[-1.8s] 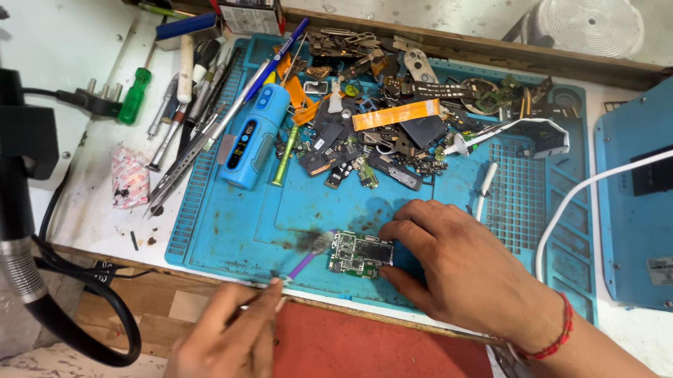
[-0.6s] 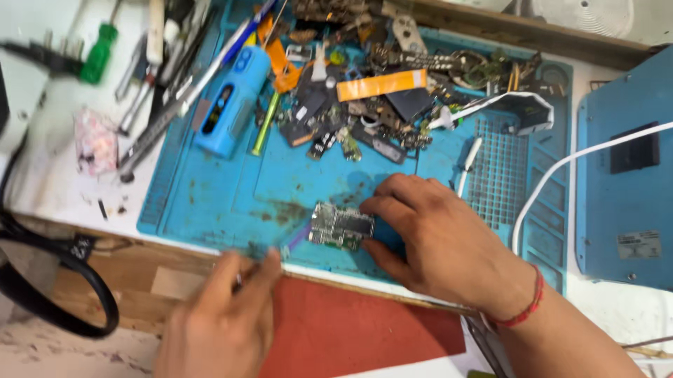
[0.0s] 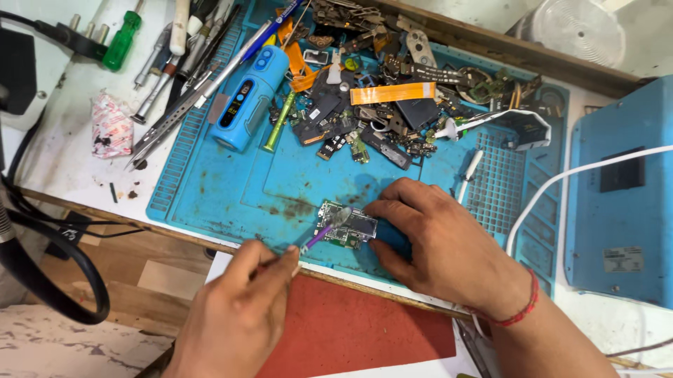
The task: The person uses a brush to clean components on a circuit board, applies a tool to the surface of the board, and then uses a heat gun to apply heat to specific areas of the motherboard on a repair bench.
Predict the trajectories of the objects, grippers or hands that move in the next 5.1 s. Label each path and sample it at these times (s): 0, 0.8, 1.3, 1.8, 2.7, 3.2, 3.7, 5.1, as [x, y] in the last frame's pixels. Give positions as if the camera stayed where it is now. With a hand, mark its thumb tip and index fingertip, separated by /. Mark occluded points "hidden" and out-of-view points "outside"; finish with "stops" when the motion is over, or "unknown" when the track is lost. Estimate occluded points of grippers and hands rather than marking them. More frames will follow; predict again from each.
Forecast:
purple toothbrush: [302, 249] [317, 258] [310, 257] [323, 252] [372, 287] [377, 311] [349, 315] [392, 302]
small green circuit board: [346, 225] [348, 221] [346, 221] [344, 224] [353, 239] [352, 231] [348, 244] [347, 251]
left hand: [286, 278]/[299, 251] [282, 285]/[305, 249] [276, 290]/[299, 253] [316, 274]/[333, 270] [308, 246]/[400, 227] [302, 248]/[391, 232] [301, 253]/[387, 236] [307, 251]/[390, 234]
right hand: [378, 246]/[369, 213] [379, 242]/[372, 209] [379, 243]/[372, 210] [370, 273]/[369, 214] [370, 344]/[381, 294] [381, 372]/[387, 321] [351, 362]/[351, 314] [403, 370]/[402, 301]

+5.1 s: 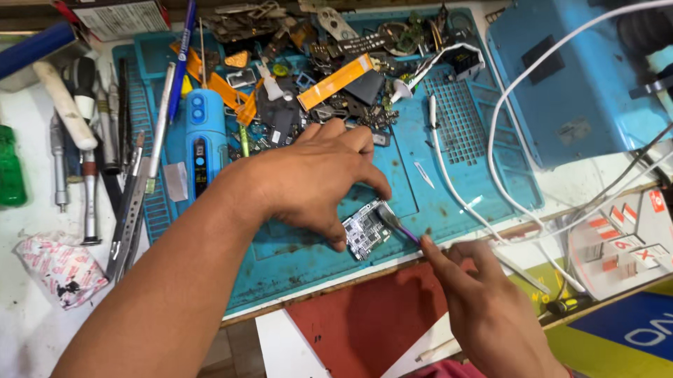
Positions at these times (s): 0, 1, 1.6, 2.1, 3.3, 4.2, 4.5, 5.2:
purple toothbrush: [419, 244] [414, 252] [418, 248] [421, 240] [416, 290] [406, 299] [399, 274] [389, 269]
left hand: [334, 253]/[391, 193] [337, 249]/[388, 187] [337, 252]/[386, 193] [336, 258]/[385, 199] [331, 250]/[385, 193] [337, 258]/[389, 200] [345, 272]/[383, 201] [348, 256]/[379, 197]
right hand: [457, 286]/[428, 238] [445, 308]/[420, 249] [457, 293]/[436, 258] [455, 286]/[435, 250] [444, 328]/[421, 280] [453, 339]/[416, 294] [425, 308]/[406, 276] [422, 283]/[406, 245]

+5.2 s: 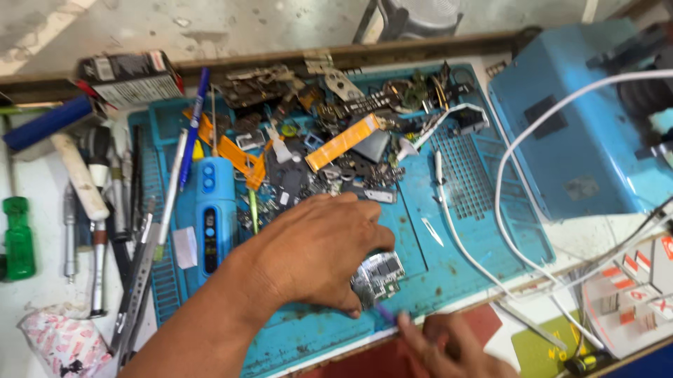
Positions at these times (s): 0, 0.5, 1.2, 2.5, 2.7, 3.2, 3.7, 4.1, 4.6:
purple toothbrush: [393, 320] [383, 296] [417, 253] [417, 305] [406, 293] [400, 273] [410, 302] [380, 322] [415, 295]
left hand: [351, 314]/[381, 252] [356, 311]/[392, 244] [355, 307]/[392, 241] [354, 313]/[382, 234] [357, 313]/[386, 233] [358, 317]/[386, 244] [356, 313]/[377, 236] [356, 310]/[391, 236] [354, 314]/[393, 238]
right hand: [428, 336]/[410, 296] [423, 344]/[398, 304] [479, 265]/[421, 243] [455, 340]/[419, 288] [447, 337]/[417, 283] [444, 341]/[417, 286] [446, 345]/[420, 298] [433, 369]/[399, 324] [455, 346]/[428, 299]

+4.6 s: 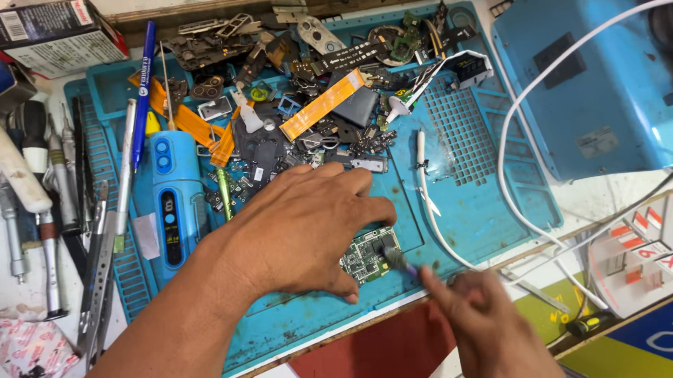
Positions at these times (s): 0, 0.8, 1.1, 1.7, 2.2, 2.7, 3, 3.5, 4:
purple toothbrush: [415, 273] [410, 244] [385, 278] [397, 263] [357, 254] [402, 267] [402, 235] [395, 231] [388, 244]
small green circuit board: [371, 255] [368, 251] [372, 250] [370, 251] [389, 277] [389, 277] [408, 264] [411, 265] [394, 260]
left hand: [349, 304]/[391, 219] [349, 301]/[389, 220] [350, 302]/[390, 217] [341, 295]/[384, 218] [360, 318]/[361, 288] [376, 314]/[365, 293] [387, 308]/[377, 293] [390, 313]/[380, 295] [382, 314]/[374, 295]
right hand: [457, 323]/[429, 278] [482, 295]/[436, 249] [450, 325]/[391, 279] [462, 312]/[409, 264] [419, 308]/[375, 260] [456, 301]/[411, 260] [477, 263]/[409, 229] [476, 224]/[410, 219] [466, 246]/[390, 232]

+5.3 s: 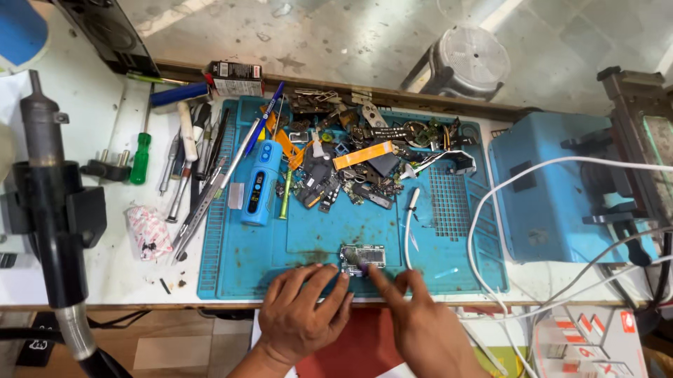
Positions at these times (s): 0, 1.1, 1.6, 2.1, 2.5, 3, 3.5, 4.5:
purple toothbrush: [366, 268] [350, 269] [407, 277] [443, 224] stops
black heat gun with hose: [53, 215] [53, 215] [53, 215] [44, 211] outside [315, 343] [305, 340] [273, 266]
left hand: [348, 290]/[344, 274] [343, 290]/[341, 275] [344, 301]/[343, 280] [27, 273]/[84, 252] outside [273, 325]/[267, 313] [349, 326]/[355, 299] [293, 247]/[301, 243]
right hand: [406, 310]/[376, 268] [385, 314]/[358, 269] [412, 298]/[401, 249] [429, 266]/[444, 243] [404, 281]/[420, 258] [370, 280]/[358, 266] [362, 282]/[345, 265] [377, 272]/[381, 237]

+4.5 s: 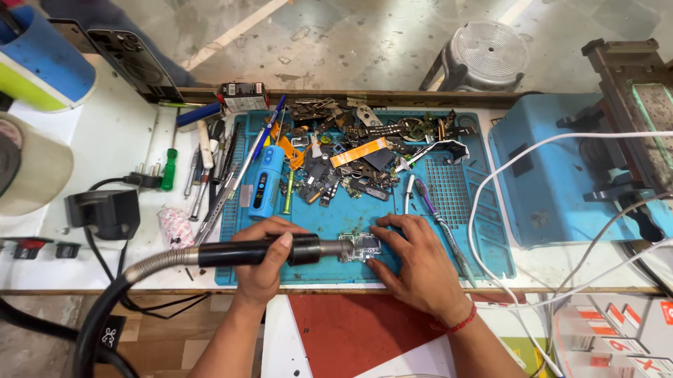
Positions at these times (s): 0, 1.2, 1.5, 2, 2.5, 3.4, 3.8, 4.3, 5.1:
black heat gun with hose: [268, 252] [280, 261] [282, 259] [284, 259] [283, 257] [289, 266] [274, 258] [276, 260] [280, 265]
left hand: [288, 237]/[298, 236] [303, 249]/[308, 245] [304, 247]/[312, 243] [306, 244]/[311, 238] [309, 243]/[312, 237] [314, 254]/[315, 242] [302, 245]/[306, 239] stops
right hand: [372, 262]/[374, 229] [382, 262]/[377, 233] [384, 258]/[382, 232] [384, 259]/[381, 232] [382, 257]/[378, 229] [386, 254]/[382, 228] [382, 258]/[380, 224] stops

